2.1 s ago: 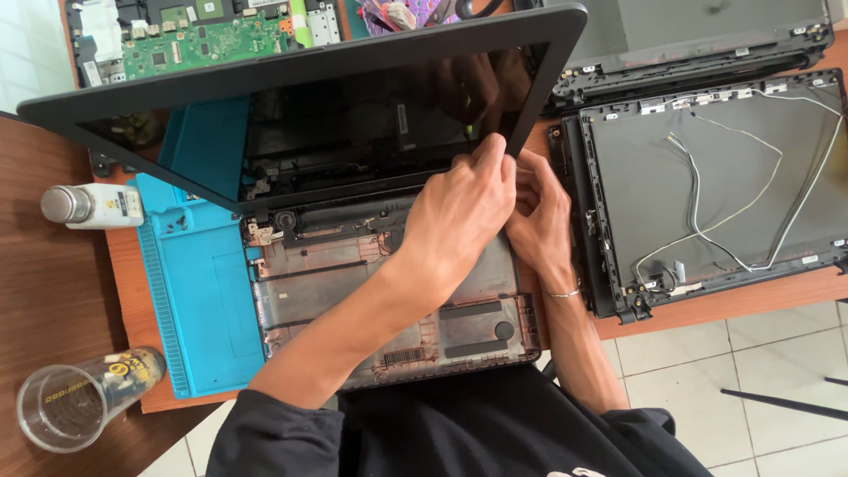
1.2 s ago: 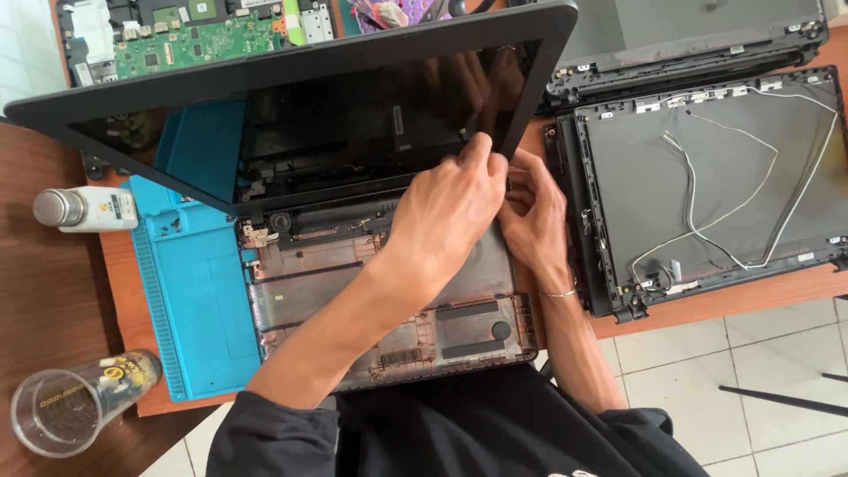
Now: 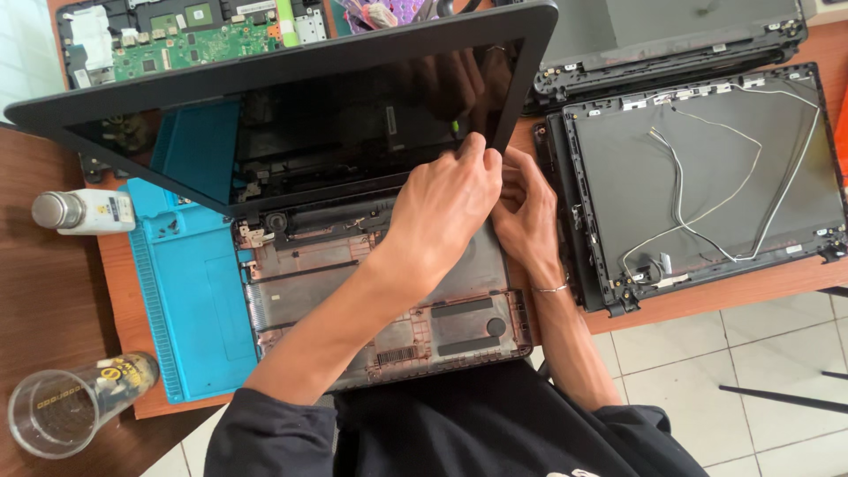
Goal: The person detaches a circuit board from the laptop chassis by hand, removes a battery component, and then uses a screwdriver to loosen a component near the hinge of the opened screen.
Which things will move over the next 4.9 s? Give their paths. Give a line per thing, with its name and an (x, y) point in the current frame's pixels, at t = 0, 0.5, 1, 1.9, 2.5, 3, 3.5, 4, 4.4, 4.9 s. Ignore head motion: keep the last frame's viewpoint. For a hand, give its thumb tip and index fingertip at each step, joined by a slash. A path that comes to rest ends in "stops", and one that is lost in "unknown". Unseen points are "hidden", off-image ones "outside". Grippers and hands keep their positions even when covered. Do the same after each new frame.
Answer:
left hand: (463, 182)/(472, 164) (462, 186)/(470, 169) (463, 184)/(469, 167) (468, 175)/(468, 163) (459, 181)/(458, 176) (439, 185)/(439, 182) (452, 196)/(438, 193) (442, 201)/(423, 202) (440, 203)/(419, 204) (436, 204)/(419, 205)

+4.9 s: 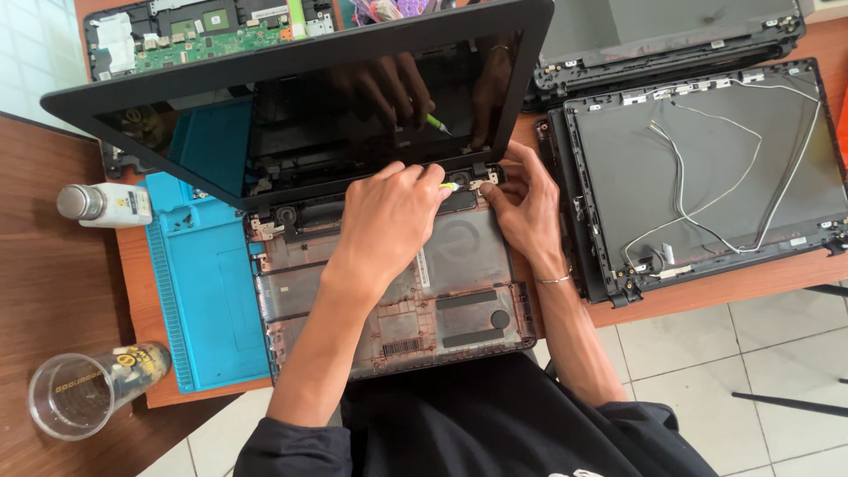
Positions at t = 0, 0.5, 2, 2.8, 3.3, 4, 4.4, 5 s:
lime green screwdriver: (449, 187) (448, 189) (444, 185) (446, 206) (452, 209) (454, 210) (457, 207) (457, 198)
left hand: (447, 191)/(429, 192) (446, 191)/(430, 192) (439, 183)/(426, 189) (439, 212)/(434, 216) (447, 214)/(441, 219) (452, 217)/(446, 218) (454, 211)/(448, 216) (468, 206)/(455, 197)

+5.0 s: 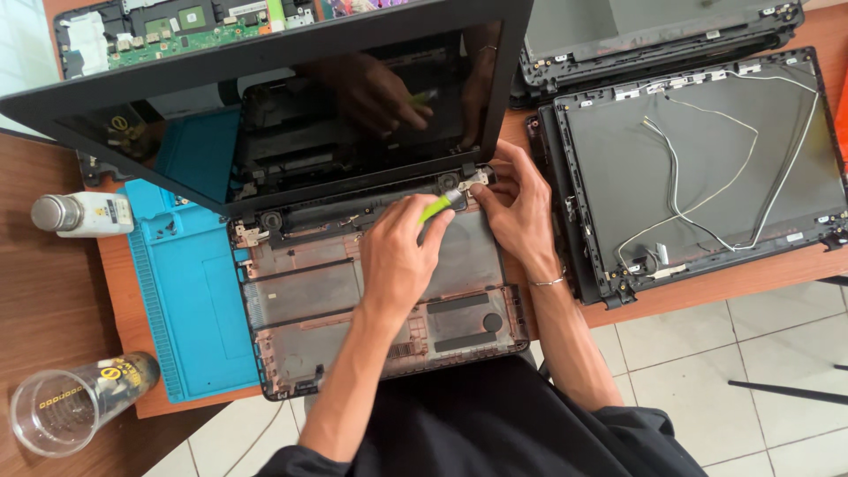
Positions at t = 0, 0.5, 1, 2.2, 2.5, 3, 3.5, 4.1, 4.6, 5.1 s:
ASUS laptop screen assembly: (301, 109) (301, 109) (301, 109) (301, 109) (301, 109) (301, 109) (301, 109) (316, 128) (319, 130) (313, 139)
lime green screwdriver: (439, 205) (462, 197) (462, 193) (229, 288) (117, 275) (158, 195) (172, 212) (181, 212) (182, 212) (176, 219)
left hand: (450, 213)/(436, 204) (454, 196)/(468, 179) (454, 197)/(459, 179) (258, 275)/(261, 272) (154, 263)/(160, 263) (181, 200)/(181, 199) (196, 211)/(196, 201) (204, 202)/(200, 196) (213, 200)/(205, 198) (205, 205)/(202, 199)
right hand: (473, 187)/(487, 142) (477, 186)/(488, 140) (479, 187)/(488, 141) (470, 185)/(486, 142) (471, 189)/(488, 146) (472, 190)/(488, 149) (475, 189)/(491, 147) (475, 182)/(488, 146) (489, 164)/(500, 153) (487, 161)/(497, 154)

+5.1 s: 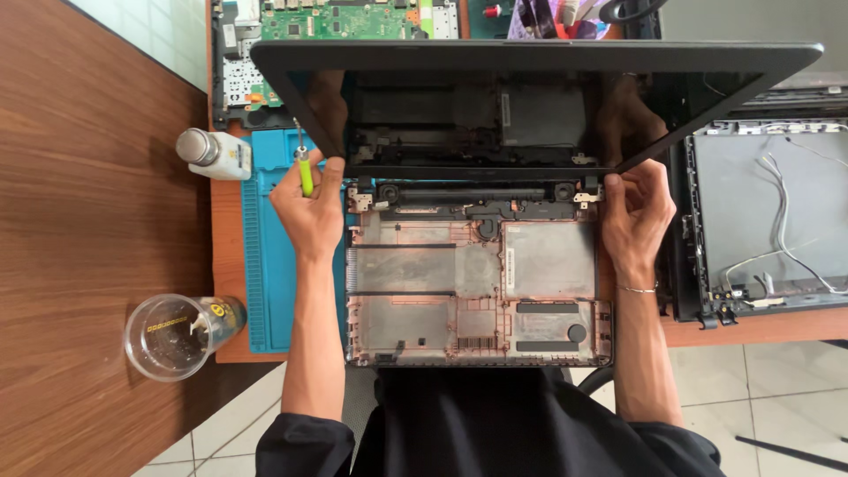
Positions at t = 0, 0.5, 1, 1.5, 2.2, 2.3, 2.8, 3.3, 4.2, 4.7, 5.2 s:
ASUS laptop screen assembly: (501, 115) (498, 118) (494, 113) (473, 104) (474, 132) (467, 147) (458, 146) (450, 133) (434, 134) (431, 135) (440, 153)
lime green screwdriver: (305, 168) (296, 176) (289, 187) (273, 207) (278, 220) (273, 224) (260, 220) (252, 213) (252, 214) (251, 215) (247, 228)
left hand: (338, 160)/(329, 155) (332, 165)/(326, 162) (326, 174)/(320, 169) (307, 196)/(305, 195) (300, 214)/(308, 205) (306, 214)/(314, 209) (295, 209)/(303, 221) (286, 204)/(301, 199) (283, 204)/(300, 203) (280, 205)/(297, 216) (282, 218)/(293, 235)
right hand: (611, 173)/(623, 168) (616, 179)/(625, 172) (617, 190)/(628, 176) (631, 201)/(630, 184) (626, 218)/(620, 198) (624, 217)/(614, 198) (615, 221)/(604, 204) (538, 263)/(545, 252) (516, 266)/(505, 254) (522, 267)/(519, 258) (593, 326)/(586, 313)

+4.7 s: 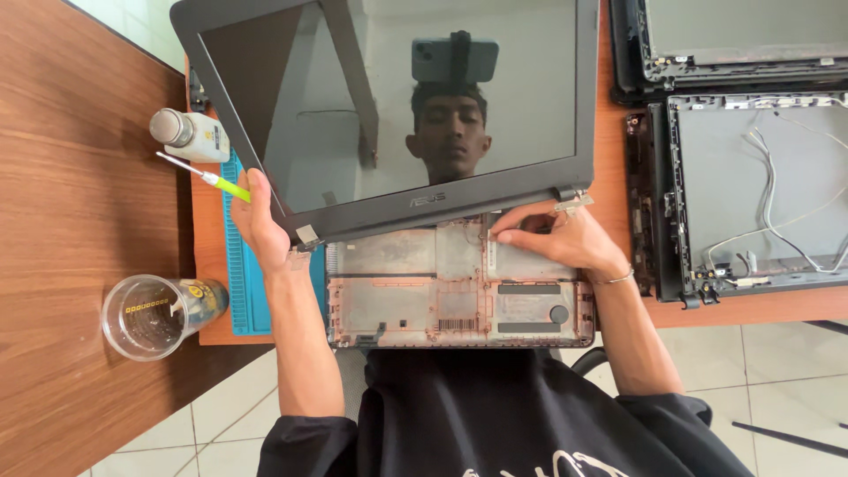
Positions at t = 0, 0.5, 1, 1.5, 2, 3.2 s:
ASUS laptop screen assembly: (401, 98) (410, 116) (430, 187) (439, 214) (435, 224) (450, 246)
lime green screwdriver: (221, 183) (216, 195) (248, 231) (274, 250) (267, 257) (309, 264)
left hand: (252, 173)/(270, 185) (253, 186)/(266, 204) (283, 229)/(287, 255) (300, 246)/(297, 273) (294, 258)/(298, 277) (321, 260)/(310, 281)
right hand: (502, 240)/(498, 231) (571, 298)/(563, 285) (572, 265)/(561, 250) (578, 250)/(569, 229) (568, 252)/(568, 234) (575, 260)/(588, 266)

